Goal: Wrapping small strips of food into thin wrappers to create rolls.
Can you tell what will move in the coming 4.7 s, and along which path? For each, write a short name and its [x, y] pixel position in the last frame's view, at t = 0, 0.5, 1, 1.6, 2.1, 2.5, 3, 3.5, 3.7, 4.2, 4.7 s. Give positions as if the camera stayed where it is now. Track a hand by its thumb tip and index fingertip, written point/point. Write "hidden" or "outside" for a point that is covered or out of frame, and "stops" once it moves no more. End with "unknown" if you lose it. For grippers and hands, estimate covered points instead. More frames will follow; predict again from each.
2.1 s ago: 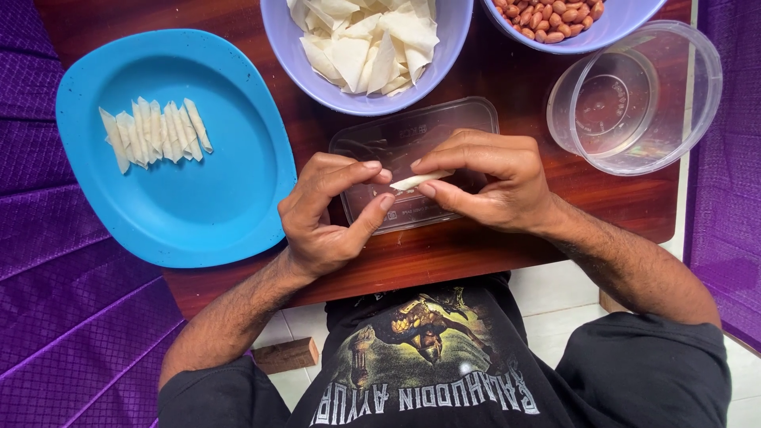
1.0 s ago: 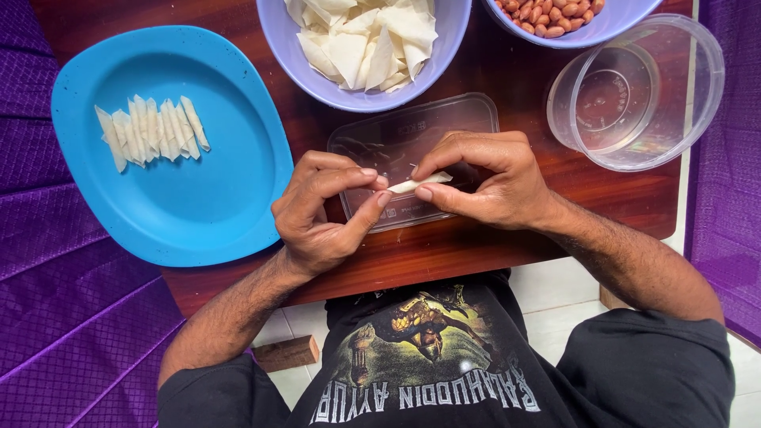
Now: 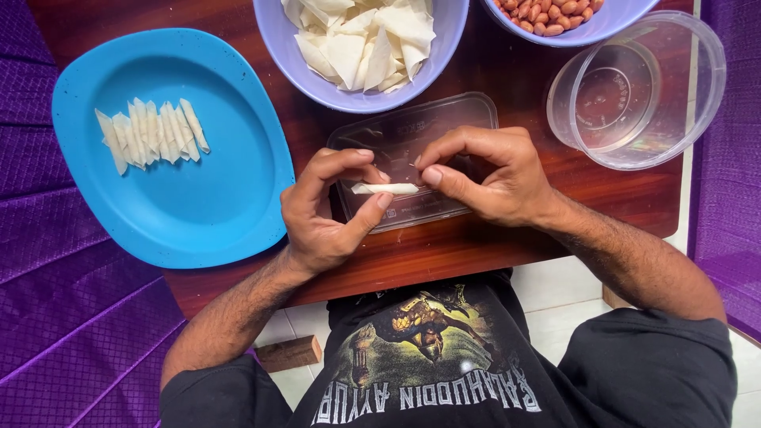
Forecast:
left hand: [390, 194]/[373, 157] [396, 196]/[378, 160] [391, 191]/[374, 154] [401, 196]/[393, 181] [399, 197]/[392, 185] [399, 196]/[393, 186] [397, 198]/[391, 186] [396, 197]/[390, 186] [397, 197]/[391, 187] [401, 199]/[395, 189] [408, 201]/[401, 184]
right hand: [426, 167]/[418, 165] [416, 186]/[412, 191] [425, 180]/[420, 182] [423, 180]/[419, 183] [422, 178]/[420, 181] [415, 183]/[422, 193] [413, 185]/[420, 192] [418, 186]/[425, 193] [417, 186]/[423, 192] [416, 188]/[430, 200] [419, 187]/[433, 199]

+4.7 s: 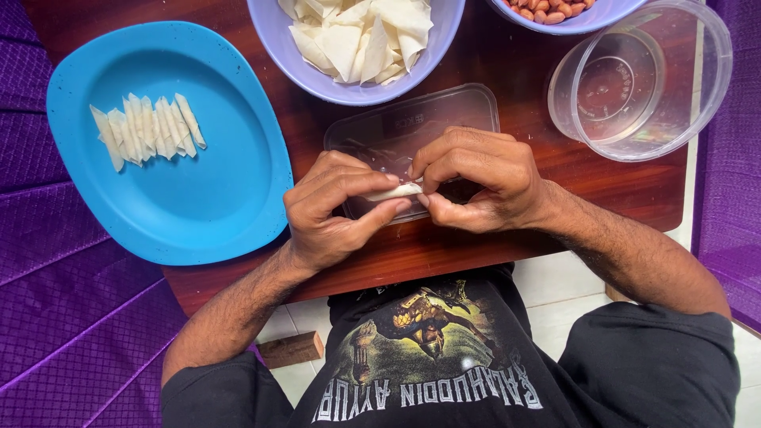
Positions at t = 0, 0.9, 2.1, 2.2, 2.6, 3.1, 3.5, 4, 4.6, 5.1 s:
rolled white wrapper: [392, 193] [393, 195] [391, 203] [389, 214] [373, 230] [349, 216] [134, 283] [149, 175] [156, 166] [147, 162]
left hand: [404, 199]/[395, 182] [402, 201]/[397, 188] [401, 203]/[394, 190] [404, 209]/[394, 196] [397, 205]/[388, 196] [355, 254]/[354, 237] [268, 238]/[244, 235] [184, 186]/[166, 193] [185, 177]/[166, 180] [191, 170]/[174, 176]
right hand: [413, 185]/[428, 197] [415, 182]/[425, 197] [406, 199]/[402, 193] [398, 205]/[399, 204] [395, 198]/[397, 196] [389, 183]/[390, 176] [252, 191]/[246, 183] [217, 126]/[198, 130] [209, 117]/[210, 110] [187, 91]/[204, 98]

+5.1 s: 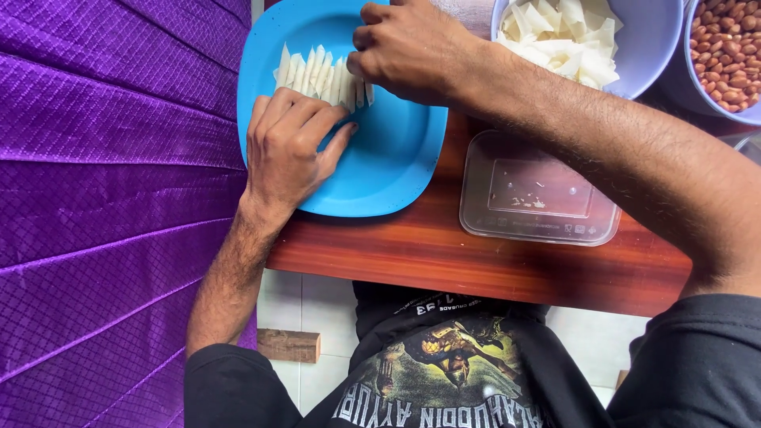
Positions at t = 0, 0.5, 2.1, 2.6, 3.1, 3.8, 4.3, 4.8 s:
thin white square wrapper: hidden hidden hidden [550, 27] [604, 51] [610, 34] [618, 116] [604, 163]
left hand: [351, 120]/[341, 118] [330, 105]/[336, 89] [429, 104]/[427, 68] [539, 74]/[556, 23] [593, 46]/[588, 61] [586, 84]/[599, 32] [613, 101]/[636, 74] [588, 192]/[583, 178]
right hand: [369, 55]/[381, 67] [367, 72]/[377, 71] [514, 52]/[523, 21] [579, 25]/[567, 23] [622, 30]/[582, 28] [633, 21]/[602, 33] [608, 114]/[611, 135] [611, 172]/[629, 133]

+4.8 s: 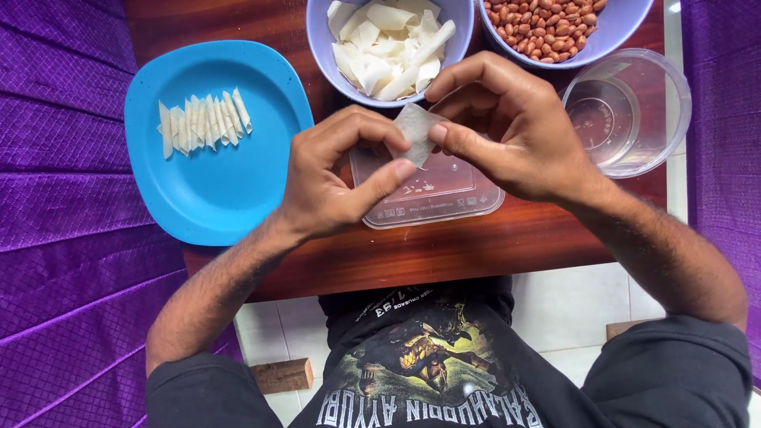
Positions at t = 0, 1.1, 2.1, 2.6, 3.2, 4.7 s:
thin white square wrapper: [417, 132] [429, 178] [400, 180] [416, 159] [409, 163] [418, 188]
left hand: [410, 161]/[400, 150] [421, 186]/[433, 173] [396, 177]/[392, 174] [409, 175]/[401, 146] [399, 176]/[398, 159] [410, 178]/[406, 151]
right hand: [430, 138]/[433, 101] [423, 141]/[407, 139] [425, 179]/[406, 171] [414, 174]/[414, 169] [424, 173]/[414, 171] [417, 182]/[403, 148]

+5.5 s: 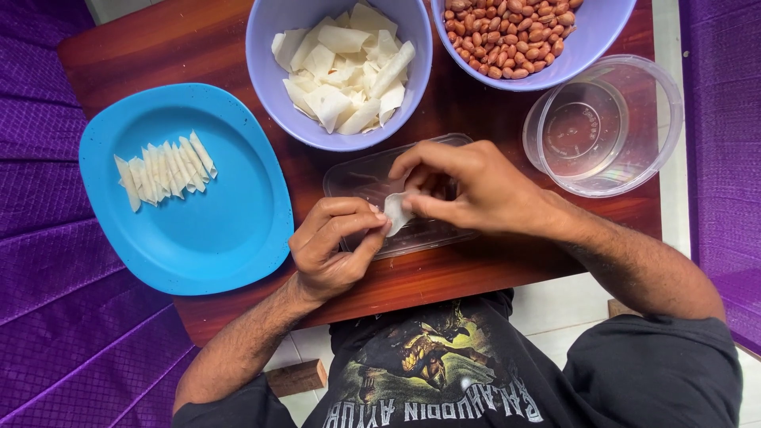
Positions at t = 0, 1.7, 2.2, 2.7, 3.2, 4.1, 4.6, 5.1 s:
thin white square wrapper: [397, 213] [418, 215] [405, 207] [398, 196] [398, 193] stops
left hand: [386, 220]/[383, 218] [431, 256]/[408, 229] [404, 226]/[400, 221] [396, 215]/[395, 212] [396, 212]/[395, 212] stops

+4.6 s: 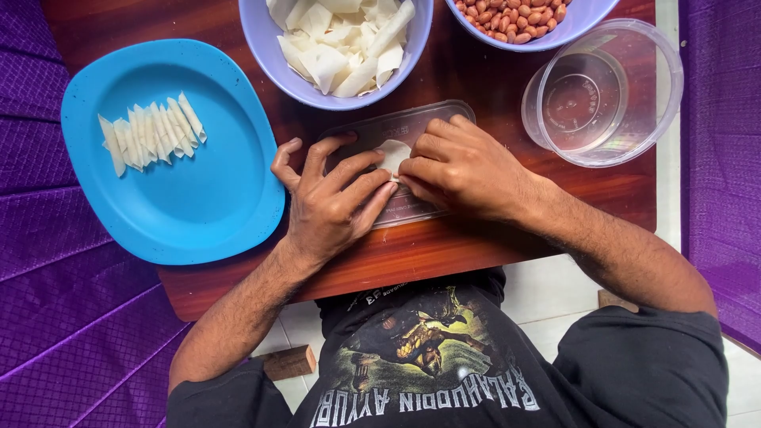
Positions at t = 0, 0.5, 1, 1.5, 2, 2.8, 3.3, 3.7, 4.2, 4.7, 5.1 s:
right hand: [403, 171]/[413, 172] [399, 173]/[410, 176] [400, 179]/[411, 178] [399, 173]/[402, 174] [397, 171]/[402, 173] [396, 172]/[399, 174] [396, 170]/[394, 170] [395, 169]/[396, 170] [394, 171]/[398, 167] [394, 161]/[394, 163] [394, 167]/[393, 161]

